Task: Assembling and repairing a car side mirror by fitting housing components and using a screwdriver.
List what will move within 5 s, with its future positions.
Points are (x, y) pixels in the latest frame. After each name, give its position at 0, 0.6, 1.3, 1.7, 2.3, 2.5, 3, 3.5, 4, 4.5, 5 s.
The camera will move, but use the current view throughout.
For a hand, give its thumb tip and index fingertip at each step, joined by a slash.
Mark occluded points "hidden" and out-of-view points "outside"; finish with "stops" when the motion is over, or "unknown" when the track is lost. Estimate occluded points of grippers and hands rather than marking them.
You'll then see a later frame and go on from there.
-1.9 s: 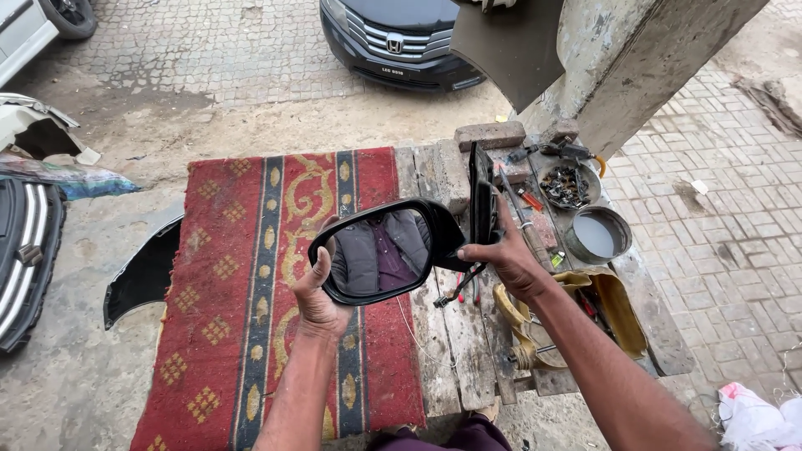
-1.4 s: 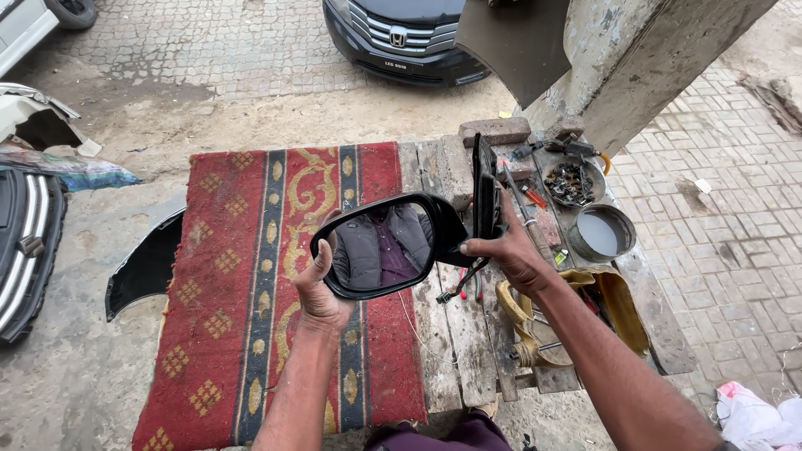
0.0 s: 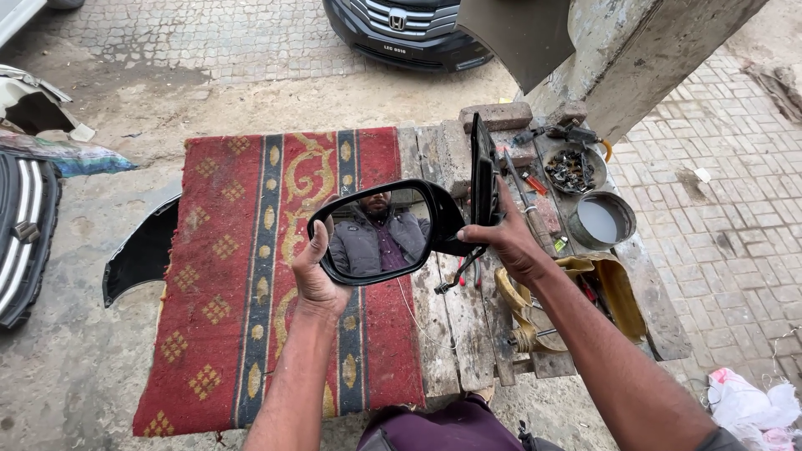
black car side mirror: (400, 229) (401, 226) (399, 228) (401, 228) (401, 226) (402, 224) (394, 220) (396, 222) (400, 230) (414, 233) (422, 240)
left hand: (315, 218)/(331, 209) (317, 214)/(333, 202) (316, 213)/(331, 203) (316, 214)/(331, 204) (316, 220)/(333, 208) (317, 219)/(334, 216) (314, 214)/(324, 219) (319, 218)/(325, 223) (315, 219)/(338, 208) (327, 206)/(353, 224) (334, 225)/(366, 234)
right hand: (469, 239)/(495, 179) (460, 240)/(489, 171) (461, 241)/(488, 173) (459, 243)/(483, 181) (470, 237)/(494, 178) (473, 230)/(497, 180) (487, 197)/(494, 186) (480, 219)/(488, 176) (482, 206)/(488, 191) (494, 189)/(484, 208) (495, 200)/(490, 203)

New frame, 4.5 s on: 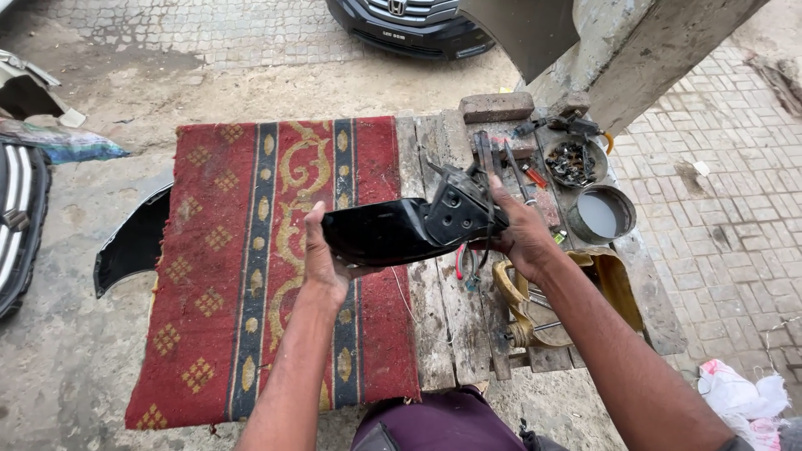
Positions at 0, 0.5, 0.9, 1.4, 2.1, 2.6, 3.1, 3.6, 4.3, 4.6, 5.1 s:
black car side mirror: (411, 227) (419, 233) (433, 195) (420, 215) (415, 204) (411, 204) stops
left hand: (321, 199)/(348, 217) (328, 218)/(361, 226) (462, 259)/(402, 189) (379, 232)/(375, 209) (355, 232)/(369, 227) (350, 234)/(364, 228) (361, 249)/(360, 223) (363, 252)/(357, 228) (358, 252)/(353, 231) (359, 245)/(357, 226) (355, 250)/(355, 233)
right hand: (494, 182)/(483, 202) (494, 194)/(489, 196) (435, 197)/(451, 171) (478, 175)/(495, 166) (477, 208)/(499, 175) (477, 210)/(496, 176) (488, 199)/(495, 176) (490, 197)/(495, 172) (487, 198)/(493, 174) (485, 201)/(494, 173) (483, 203)/(492, 174)

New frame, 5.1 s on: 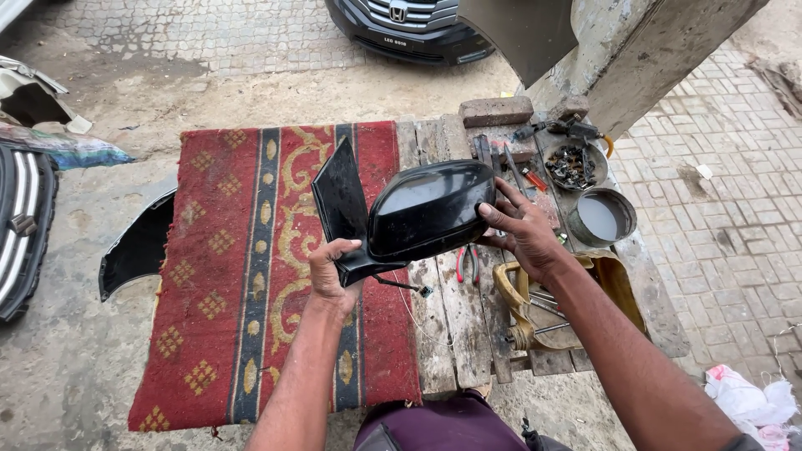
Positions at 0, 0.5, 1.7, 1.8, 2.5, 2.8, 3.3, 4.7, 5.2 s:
black car side mirror: (410, 214) (408, 216) (410, 229) (411, 232) (445, 215) (455, 215) (454, 219) (444, 245) (441, 239)
left hand: (356, 254)/(356, 237) (358, 252)/(358, 236) (358, 255)/(366, 247) (360, 255)/(363, 248) (379, 239)/(371, 228) (374, 219)/(366, 212) (371, 225)/(363, 218) (386, 276)/(377, 275) (380, 270)/(365, 256)
right hand: (482, 207)/(491, 178) (479, 207)/(490, 180) (487, 220)/(492, 202) (486, 223)/(492, 205) (537, 225)/(533, 197) (545, 228)/(542, 204) (544, 234)/(542, 213) (532, 226)/(524, 212) (535, 225)/(526, 202)

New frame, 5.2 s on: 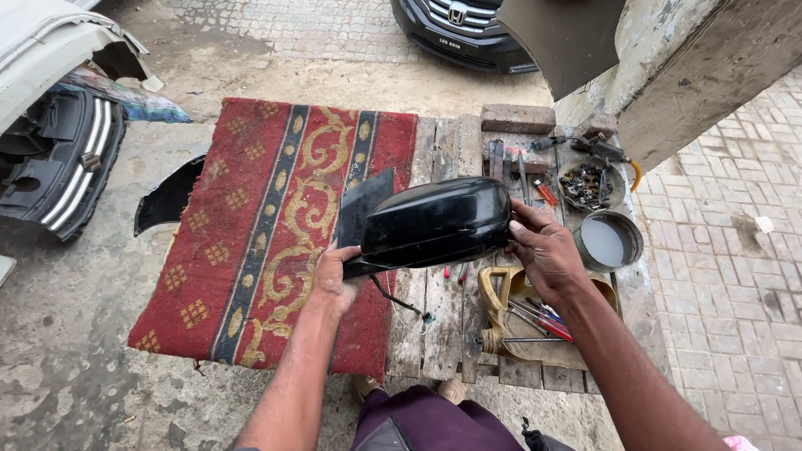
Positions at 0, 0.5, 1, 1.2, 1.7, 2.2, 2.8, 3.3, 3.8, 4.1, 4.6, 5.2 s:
black car side mirror: (424, 225) (424, 224) (423, 222) (422, 220) (422, 218) (424, 211) (400, 211) (389, 211) (401, 202) stops
left hand: (364, 246)/(355, 232) (367, 245)/(353, 225) (366, 242)/(354, 218) (367, 239)/(356, 216) (370, 234)/(360, 211) (372, 230)/(366, 215) (375, 214)/(366, 224) (401, 211)/(357, 223) (416, 206)/(383, 212) (409, 205)/(381, 210) stops
right hand: (511, 225)/(510, 203) (506, 222)/(510, 202) (503, 222)/(507, 203) (503, 222)/(507, 202) (501, 212)/(507, 201) (495, 198)/(507, 188) (428, 246)/(452, 206) (379, 245)/(408, 211) (407, 224)/(428, 203) stops

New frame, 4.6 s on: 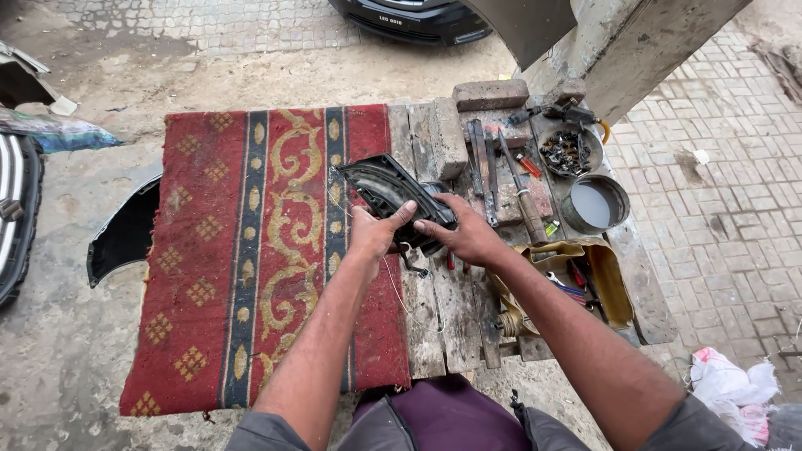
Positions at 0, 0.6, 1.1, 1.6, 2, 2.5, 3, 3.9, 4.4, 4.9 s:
black car side mirror: (400, 200) (398, 199) (399, 203) (395, 214) (399, 214) (402, 212) (402, 214) (409, 213) (430, 195) (413, 195)
left hand: (412, 203)/(379, 211) (407, 203)/(379, 213) (410, 207)/(379, 215) (403, 224)/(371, 228) (420, 223)/(382, 224) (424, 225)/(366, 220) (428, 227)/(393, 217) (417, 232)/(391, 219) (413, 176)/(418, 181) (390, 172)/(403, 180)
right hand: (413, 225)/(426, 198) (414, 224)/(426, 197) (414, 228)/(426, 200) (413, 238)/(420, 205) (416, 238)/(423, 207) (418, 237)/(426, 204) (422, 240)/(427, 207) (421, 242)/(430, 212) (442, 199)/(457, 207) (457, 180)/(462, 190)

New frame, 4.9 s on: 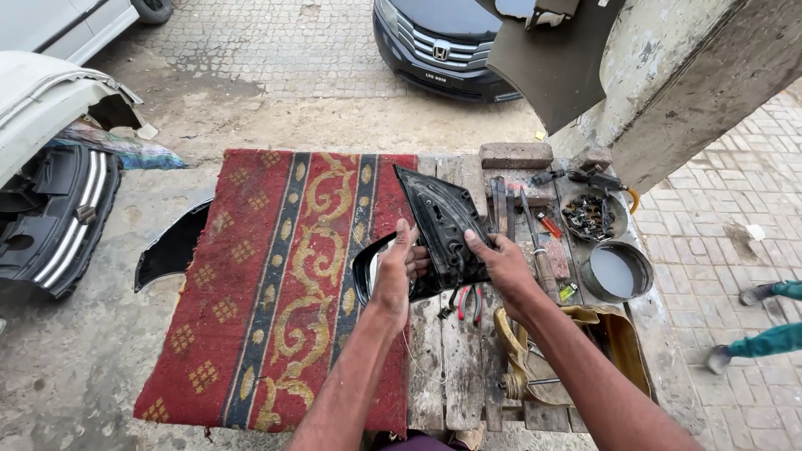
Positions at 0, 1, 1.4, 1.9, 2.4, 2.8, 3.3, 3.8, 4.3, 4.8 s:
black car side mirror: (426, 244) (437, 247) (428, 256) (405, 244) (417, 272) (421, 277) (437, 279) (444, 266) (429, 264) (422, 267)
left hand: (402, 223)/(418, 230) (416, 222)/(424, 232) (418, 218)/(423, 215) (409, 203)/(409, 211) (366, 205)/(349, 203) (374, 229)/(398, 243) (411, 230)/(433, 247) (416, 224)/(434, 240) (399, 227)/(417, 240) (388, 232)/(411, 240)
right hand: (470, 235)/(476, 244) (454, 199)/(445, 215) (451, 202)/(451, 216) (404, 278)/(438, 197) (460, 249)/(472, 206) (464, 250)/(459, 213) (476, 255)/(480, 214) (479, 243)/(479, 218) (513, 274)/(514, 265) (522, 279)/(542, 264)

